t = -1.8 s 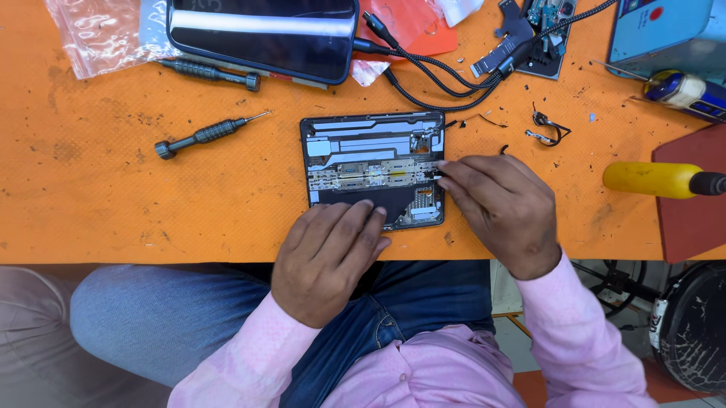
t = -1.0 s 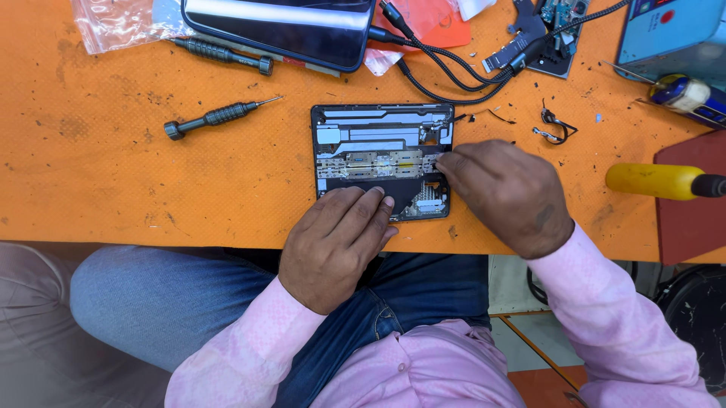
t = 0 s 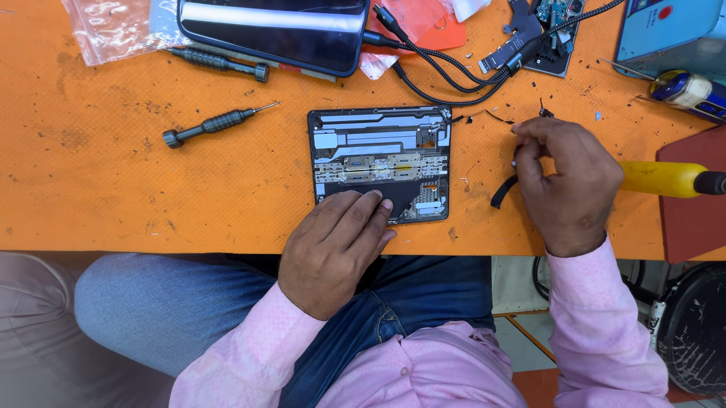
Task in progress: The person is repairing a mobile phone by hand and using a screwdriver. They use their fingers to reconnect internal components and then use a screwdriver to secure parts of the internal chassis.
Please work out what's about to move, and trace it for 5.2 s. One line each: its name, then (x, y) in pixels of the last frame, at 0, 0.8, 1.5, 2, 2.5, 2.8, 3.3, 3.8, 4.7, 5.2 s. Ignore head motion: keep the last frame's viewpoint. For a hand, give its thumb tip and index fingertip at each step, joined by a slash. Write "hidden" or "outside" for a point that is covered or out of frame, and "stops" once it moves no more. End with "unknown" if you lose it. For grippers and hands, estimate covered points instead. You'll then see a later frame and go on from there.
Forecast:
dark grey precision screwdriver: (217, 124) (213, 118) (219, 142) (273, 158) (281, 156) (285, 154) (293, 151) (295, 155) (300, 162) (210, 136)
small curved black strip: (501, 192) hidden hidden (446, 216) stops
left hand: (390, 238)/(385, 203) (215, 128)/(208, 95) (251, 145)/(202, 92) (304, 160)/(257, 111) (301, 187)/(311, 138) (322, 161)/(312, 126) (310, 163)/(289, 123) (311, 162)/(296, 121) (314, 178)/(293, 125) (259, 129)/(191, 110)
right hand: (531, 137)/(529, 136) (476, 159)/(464, 104) (452, 138)/(469, 102) (375, 224)/(355, 104) (376, 216)/(352, 107) (376, 212)/(351, 109) (379, 175)/(355, 114) (368, 110)/(358, 85) (343, 162)/(331, 133) (309, 146)/(312, 127)

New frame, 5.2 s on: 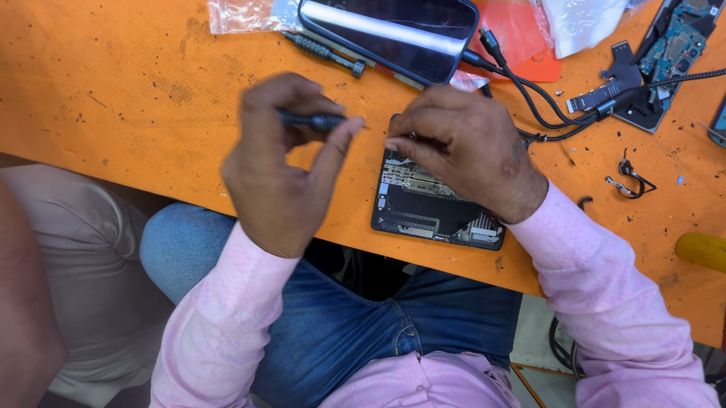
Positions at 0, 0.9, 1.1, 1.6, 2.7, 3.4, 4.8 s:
dark grey precision screwdriver: (314, 120) (361, 154) (361, 154) hidden hidden (369, 160) (369, 154)
left hand: (355, 122)/(309, 95) (398, 164)/(366, 122) (396, 163)/(366, 120) (405, 163)/(388, 135) (397, 168)/(394, 124) (384, 177)/(375, 131) (398, 164)/(370, 120)
right hand: (390, 148)/(396, 131) (412, 163)/(405, 134) (408, 168)/(403, 143) (402, 167)/(407, 135) (414, 163)/(409, 132) (419, 160)/(408, 133) (418, 163)/(411, 141)

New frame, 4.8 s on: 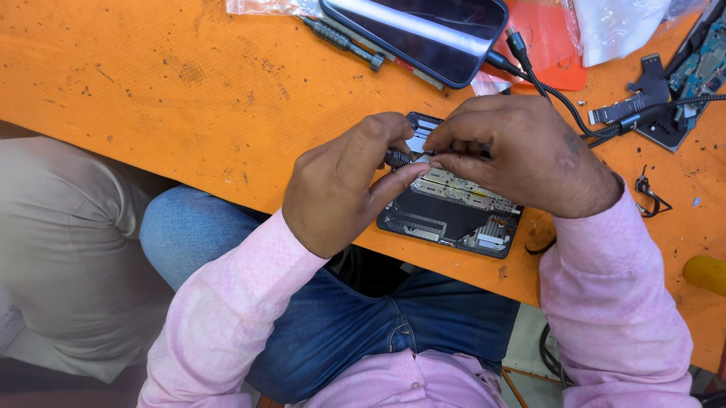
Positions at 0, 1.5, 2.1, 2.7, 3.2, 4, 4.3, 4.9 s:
dark grey precision screwdriver: (396, 158) hidden hidden (364, 135) (352, 135) hidden hidden hidden
left hand: (422, 169)/(401, 124) (438, 182)/(439, 140) (428, 190)/(429, 140) (396, 140)/(360, 108) (387, 138)/(347, 110) (431, 202)/(450, 171) (442, 193)/(462, 157) (431, 184)/(439, 146)
right hand: (438, 169)/(432, 146) (439, 165)/(432, 135) (431, 163)/(433, 139) (406, 168)/(408, 143) (399, 139)/(389, 115) (443, 177)/(435, 148) (447, 171)/(434, 144) (437, 162)/(441, 144)

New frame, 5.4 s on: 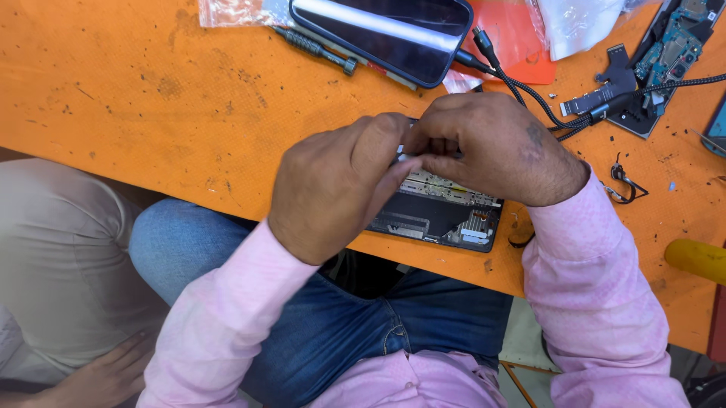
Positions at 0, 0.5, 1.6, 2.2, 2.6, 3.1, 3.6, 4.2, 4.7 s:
dark grey precision screwdriver: hidden (374, 147) (346, 162) hidden hidden hidden hidden (407, 181) (404, 179)
left hand: (422, 181)/(421, 143) (403, 158)/(378, 122) (372, 165)/(344, 132) (382, 192)/(384, 161) (397, 188)/(391, 164) (397, 213)/(384, 168) (371, 270)/(353, 211) (441, 200)/(426, 152) (426, 186)/(417, 159)
right hand: (417, 170)/(414, 143) (423, 174)/(417, 150) (399, 145)/(391, 126) (416, 190)/(419, 166) (411, 191)/(424, 162) (414, 191)/(417, 173) (380, 204)/(383, 172) (571, 193)/(467, 162) (603, 189)/(544, 246)

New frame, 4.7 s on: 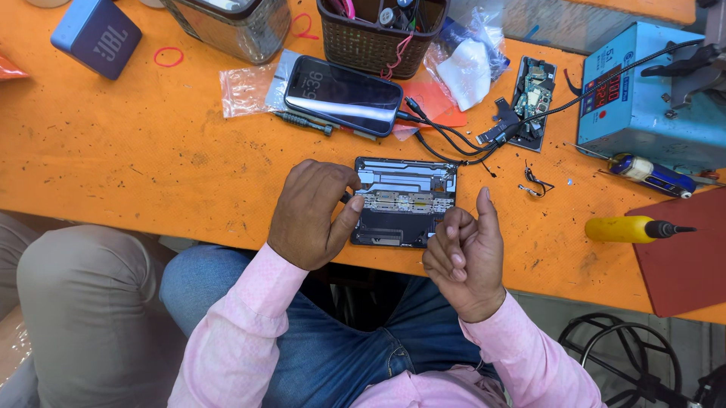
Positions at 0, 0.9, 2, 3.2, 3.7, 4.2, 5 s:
dark grey precision screwdriver: (346, 197) hidden hidden hidden hidden (341, 183) (327, 169)
left hand: (359, 197)/(353, 184) (374, 227)/(374, 199) (369, 202)/(360, 178) (366, 205)/(363, 176) (364, 205)/(362, 177) (359, 188)/(339, 162) (345, 174)/(321, 150)
right hand: (488, 193)/(457, 235) (436, 193)/(432, 188) (382, 169)/(380, 159) (380, 201)/(376, 184) (384, 200)/(381, 188) (378, 207)/(371, 190) (355, 182)/(346, 159)

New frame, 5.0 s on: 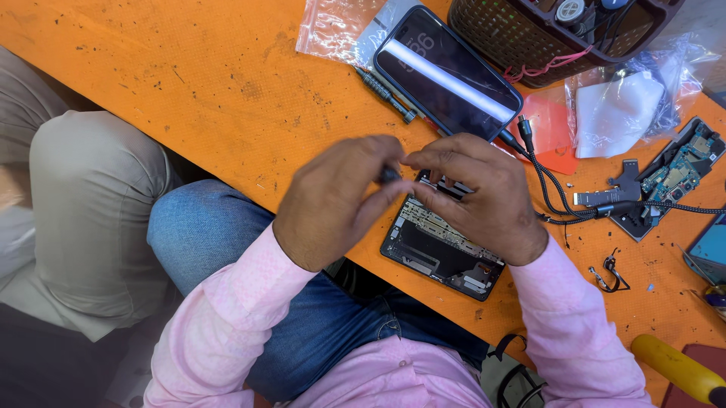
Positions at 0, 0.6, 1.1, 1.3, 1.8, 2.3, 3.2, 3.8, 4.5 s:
dark grey precision screwdriver: (388, 175) hidden hidden hidden hidden hidden hidden (403, 201) (364, 159)
left hand: (406, 186)/(392, 150) (427, 222)/(420, 190) (418, 243)/(431, 221) (425, 238)/(431, 222) (435, 248)/(440, 221) (423, 226)/(424, 202) (424, 234)/(429, 209) (412, 216)/(413, 181) (380, 168)/(366, 137)
right hand: (410, 190)/(412, 161) (427, 224)/(429, 203) (435, 223)/(428, 201) (437, 220)/(426, 199) (435, 221)/(434, 198) (431, 228)/(438, 201) (434, 221)/(434, 198) (432, 224)/(424, 200) (408, 173)/(400, 149)

